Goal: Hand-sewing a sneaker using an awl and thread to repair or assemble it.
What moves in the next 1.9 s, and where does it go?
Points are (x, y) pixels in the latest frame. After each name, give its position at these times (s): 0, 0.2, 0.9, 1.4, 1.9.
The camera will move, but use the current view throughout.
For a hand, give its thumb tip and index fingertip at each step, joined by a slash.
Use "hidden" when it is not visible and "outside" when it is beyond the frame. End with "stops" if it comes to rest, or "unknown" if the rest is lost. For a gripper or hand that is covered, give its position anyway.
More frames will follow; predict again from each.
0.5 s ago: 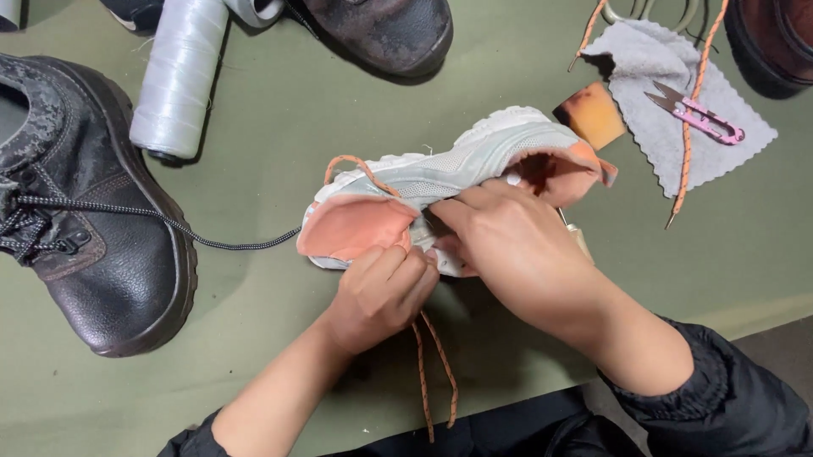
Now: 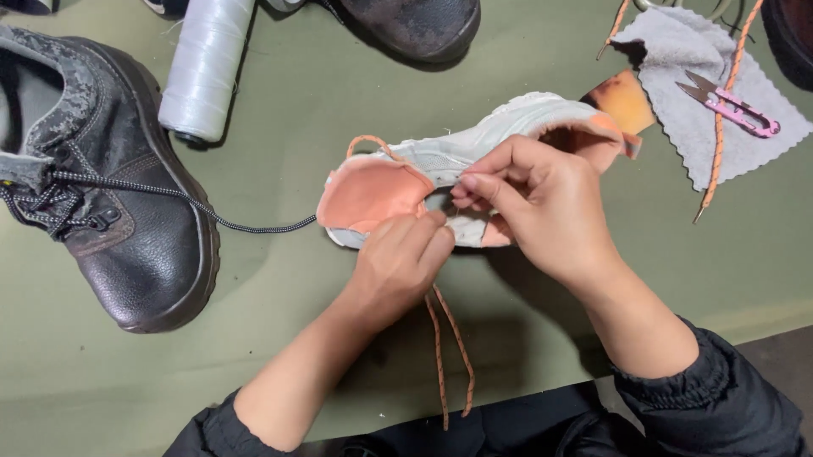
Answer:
gray and orange sneaker: (467, 178) (452, 167) (488, 175) (468, 201) (405, 210)
wooden-handled awl: (595, 233) (595, 233) (595, 233) (595, 233) (572, 250)
left hand: (441, 226)/(434, 238) (447, 219)/(437, 203) (448, 220)/(415, 233) (428, 229)/(368, 264) (393, 235)/(336, 249)
right hand: (468, 179)/(466, 183) (509, 128)/(518, 100) (473, 267)/(461, 259) (539, 277)/(574, 245) (565, 265)/(587, 224)

